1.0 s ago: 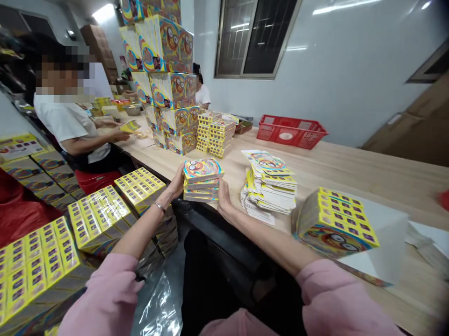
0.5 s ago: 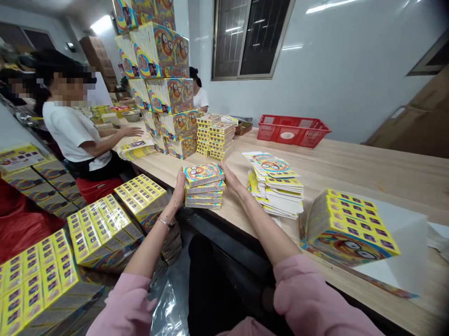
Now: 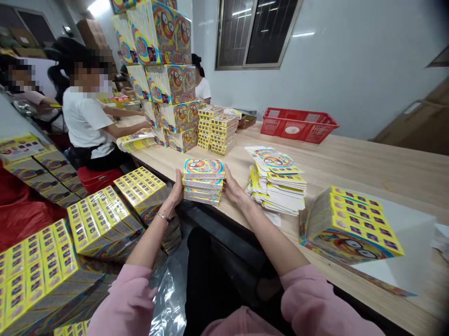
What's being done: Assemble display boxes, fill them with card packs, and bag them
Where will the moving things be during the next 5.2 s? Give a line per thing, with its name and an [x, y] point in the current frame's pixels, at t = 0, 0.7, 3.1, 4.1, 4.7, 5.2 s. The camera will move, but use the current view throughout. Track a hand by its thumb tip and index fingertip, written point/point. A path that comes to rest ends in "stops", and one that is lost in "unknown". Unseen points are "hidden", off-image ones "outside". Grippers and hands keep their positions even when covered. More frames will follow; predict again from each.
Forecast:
stack of colorful card packs: [203, 176] [215, 177] outside [435, 228] [432, 229] [416, 215]
single colorful card pack: [202, 200] [198, 187] stops
display box with card packs: [351, 232] [351, 232] [351, 232] [351, 232] [351, 232] [373, 232]
left hand: [179, 169]/[195, 168] [199, 158]/[208, 162] [428, 229]/[419, 206] [377, 206]/[371, 201] [378, 207]/[371, 204] [423, 202]/[412, 182]
right hand: [226, 164]/[214, 167] [238, 184]/[238, 171] outside outside [429, 256]/[426, 226] [398, 239]/outside

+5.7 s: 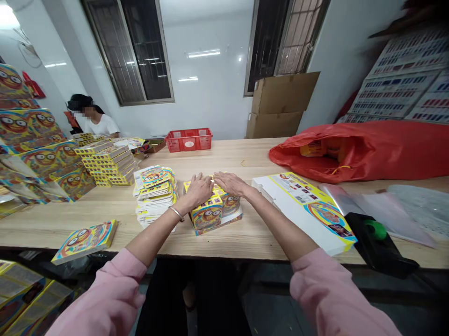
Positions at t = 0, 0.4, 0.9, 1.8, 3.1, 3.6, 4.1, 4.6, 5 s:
stack of colorful card packs: [228, 193] [225, 197] [224, 193] [224, 193] [224, 193] [223, 199] [223, 197] [230, 209] [236, 209]
single colorful card pack: [86, 241] [86, 241] [85, 246] [247, 216] hidden hidden hidden hidden hidden
display box with card packs: [212, 205] [208, 204] [210, 205] [210, 205] [210, 201] [210, 204] [209, 200] [212, 208] [215, 220]
left hand: [212, 183]/[212, 180] [214, 208]/[212, 193] [80, 242]/[68, 251] [206, 228]/[206, 206] [206, 202]/[208, 191] [210, 183]/[210, 176] [187, 219]/[178, 209] [177, 210]/[187, 204] [242, 181]/[233, 180]
right hand: [214, 182]/[210, 179] [210, 179]/[207, 177] [226, 224]/[222, 218] [253, 226]/[260, 206] [232, 200]/[225, 186] [215, 180]/[214, 173] unknown

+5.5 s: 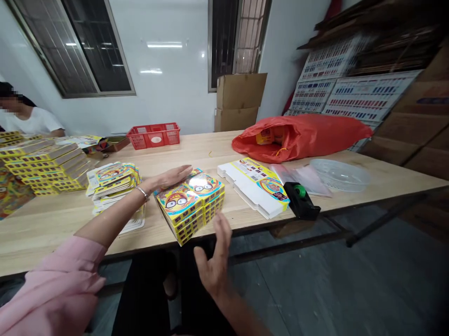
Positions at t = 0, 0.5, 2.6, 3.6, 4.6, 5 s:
clear plastic bag: hidden hidden hidden [182, 280] [157, 303] [172, 281]
left hand: [195, 168]/[194, 166] [194, 171]/[192, 171] [216, 232]/[227, 216] [187, 243]/[185, 234] [168, 257]/[167, 248] [163, 258]/[160, 245]
right hand: [193, 244]/[200, 219] [182, 208]/[201, 188] [252, 240]/[248, 242] [216, 273]/[209, 225] [159, 242]/[182, 171] [171, 218]/[176, 214]

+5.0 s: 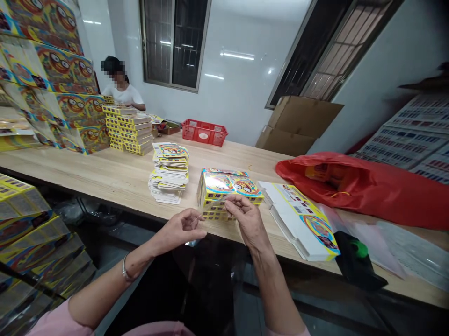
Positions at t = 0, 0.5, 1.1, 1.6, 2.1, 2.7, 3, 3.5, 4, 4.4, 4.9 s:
clear plastic bag: [210, 257] [202, 247] [194, 264] [188, 266] [191, 277] [192, 276] [193, 280] [197, 282] [198, 282] [197, 280] [191, 281]
left hand: [208, 233]/[202, 223] [190, 211]/[190, 204] [198, 210]/[202, 209] [189, 195]/[193, 197] [205, 212]/[200, 219] [201, 216]/[199, 218] [196, 229]/[201, 231] [195, 237]/[195, 241] [196, 231]/[198, 234] [204, 227]/[198, 235] [203, 231]/[199, 239]
right hand: [225, 203]/[226, 202] [215, 201]/[214, 204] [203, 209]/[199, 213] [209, 213]/[205, 208] [211, 213]/[208, 213] [210, 217]/[208, 220] [215, 229]/[207, 229] [210, 239]/[207, 232] [211, 235]/[203, 234] [210, 223]/[209, 223] [203, 232]/[200, 236]

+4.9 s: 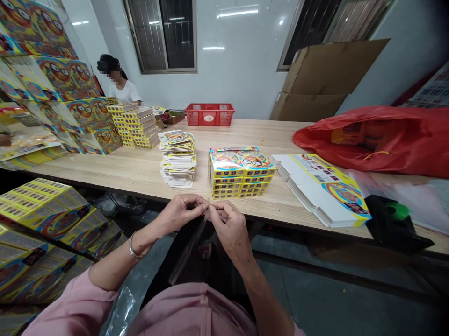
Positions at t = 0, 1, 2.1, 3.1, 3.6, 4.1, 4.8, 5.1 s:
clear plastic bag: [203, 247] [201, 248] [198, 250] [195, 244] [195, 243] [194, 255] [197, 259] [200, 259]
left hand: [210, 206]/[208, 213] [200, 206]/[201, 206] [201, 212]/[200, 196] [195, 206]/[191, 206] [192, 199]/[191, 201] [195, 217]/[197, 221] [196, 218]/[200, 217] [201, 219]/[203, 216]
right hand: [211, 207]/[208, 211] [199, 199]/[200, 202] [201, 195]/[200, 200] [201, 191]/[200, 197] [200, 197]/[199, 197] [203, 222]/[192, 217] [203, 221]/[202, 220] [203, 218]/[203, 221]

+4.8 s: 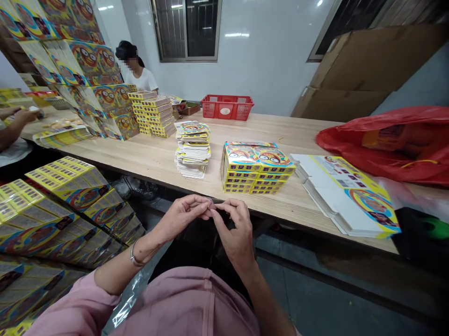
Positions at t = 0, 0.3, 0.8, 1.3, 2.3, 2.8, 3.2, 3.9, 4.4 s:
left hand: [209, 205]/[212, 205] [213, 207]/[215, 204] [213, 203]/[212, 202] [202, 195]/[199, 207] [211, 210]/[208, 211] [194, 199]/[195, 200] [202, 212]/[201, 212] [207, 212]/[202, 213] [176, 202]/[175, 204]
right hand: [216, 209]/[214, 208] [215, 207]/[215, 209] [218, 209]/[215, 208] [221, 204]/[212, 204] [213, 205]/[211, 210] [208, 209]/[206, 212] [206, 211]/[203, 213] [207, 213]/[203, 208] [227, 204]/[227, 206]

